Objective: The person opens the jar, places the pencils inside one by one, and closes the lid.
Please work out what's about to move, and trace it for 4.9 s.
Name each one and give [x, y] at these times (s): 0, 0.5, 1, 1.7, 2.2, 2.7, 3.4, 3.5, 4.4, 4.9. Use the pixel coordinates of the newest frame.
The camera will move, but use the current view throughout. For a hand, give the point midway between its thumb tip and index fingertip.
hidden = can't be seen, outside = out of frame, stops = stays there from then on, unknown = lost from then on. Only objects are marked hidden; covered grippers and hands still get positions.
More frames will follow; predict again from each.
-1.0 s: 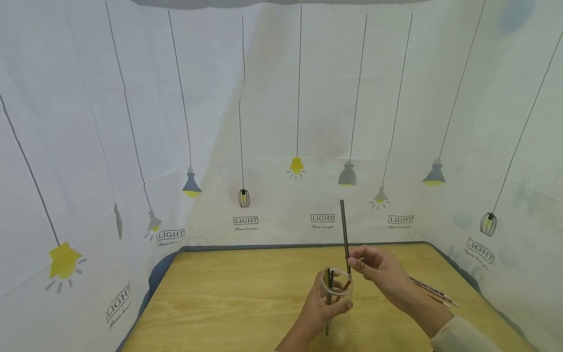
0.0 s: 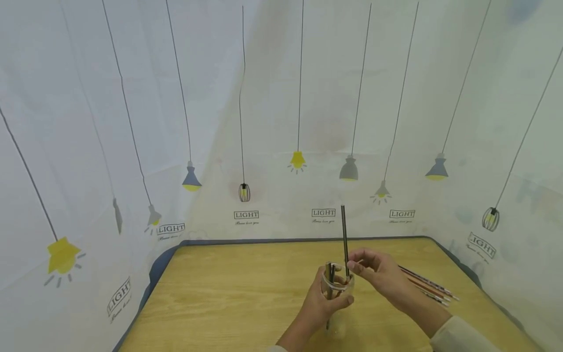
black pencil: [346, 243] [345, 249] [340, 296] stops
right hand: [344, 259] [344, 263] [347, 260] [349, 257] [356, 257] [371, 259] [400, 270] [404, 271] [422, 288] [421, 290]

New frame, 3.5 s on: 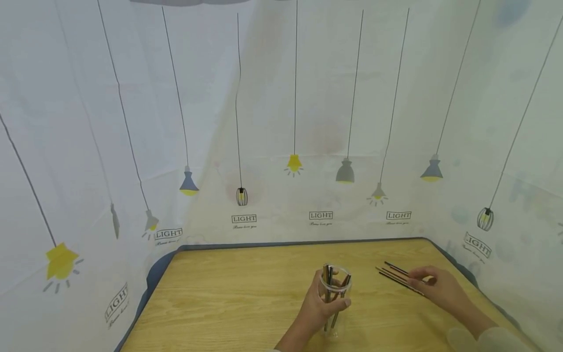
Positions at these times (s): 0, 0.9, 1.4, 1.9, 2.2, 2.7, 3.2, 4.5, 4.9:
black pencil: [408, 286] [408, 286] [408, 286] [408, 286] [405, 278] [403, 282] [402, 281] [388, 266] [376, 256]
right hand: [401, 272] [420, 289] [419, 290] [418, 293] [415, 292] [413, 292] [413, 292] [394, 267] [375, 259]

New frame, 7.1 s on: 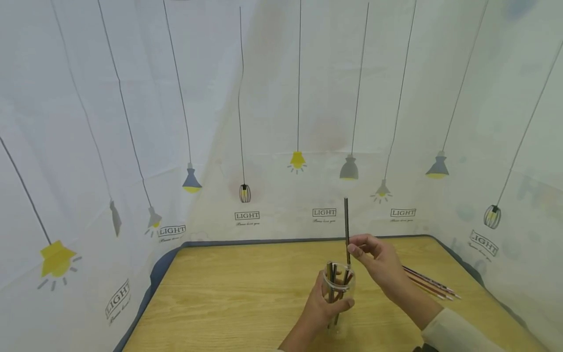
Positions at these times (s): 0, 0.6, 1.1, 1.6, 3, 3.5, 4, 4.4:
black pencil: [347, 235] [347, 240] [347, 243] [341, 292] hidden hidden hidden hidden
right hand: [344, 242] [344, 244] [343, 246] [347, 240] [370, 247] [383, 251] [395, 257] [410, 268]

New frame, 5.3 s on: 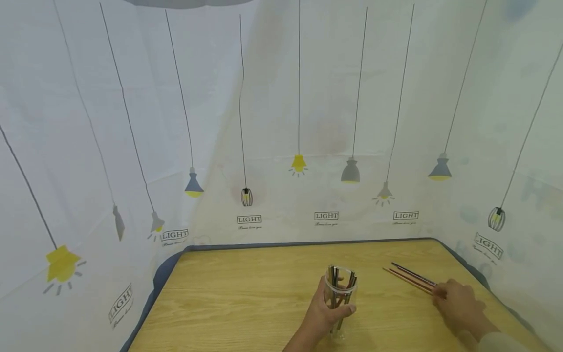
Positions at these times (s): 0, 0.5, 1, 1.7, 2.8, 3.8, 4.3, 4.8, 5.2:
yellow pencil: [414, 284] [414, 284] [413, 284] [411, 285] [421, 275] [376, 250] [351, 237] [348, 232] [346, 227]
right hand: [426, 294] [427, 295] [428, 296] [427, 295] [417, 275] [372, 254] [354, 248] [350, 246] [347, 245]

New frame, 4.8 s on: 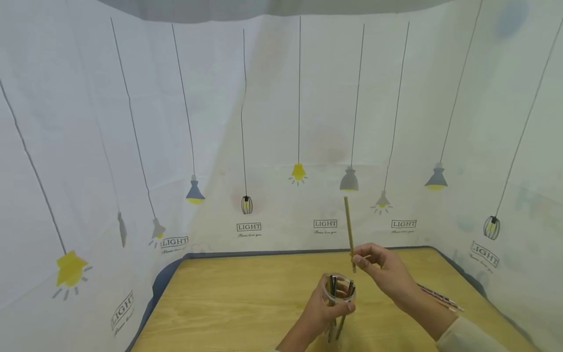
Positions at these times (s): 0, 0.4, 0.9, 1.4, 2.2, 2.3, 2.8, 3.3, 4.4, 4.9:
yellow pencil: [350, 235] [348, 234] [348, 230] [345, 239] [341, 255] [337, 287] hidden hidden hidden hidden
right hand: [349, 253] [347, 251] [345, 249] [342, 255] [340, 263] [341, 262] [349, 255] [366, 258] [419, 284] [421, 290]

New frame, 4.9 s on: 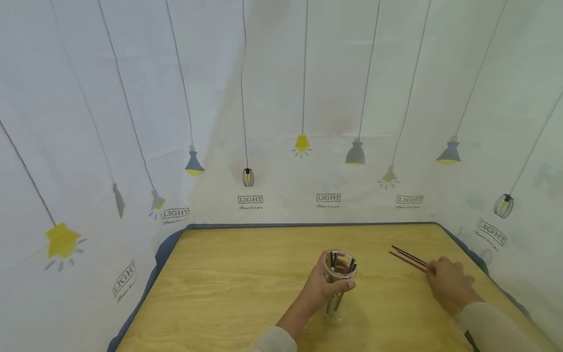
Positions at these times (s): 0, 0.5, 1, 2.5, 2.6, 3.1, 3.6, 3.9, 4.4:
red pencil: [416, 265] [414, 268] [412, 271] [406, 260] [403, 259] [390, 250] [370, 239] [363, 233] [354, 226]
right hand: [421, 267] [415, 267] [414, 270] [389, 245] [384, 242] [369, 232] [355, 226] [351, 223] [344, 220]

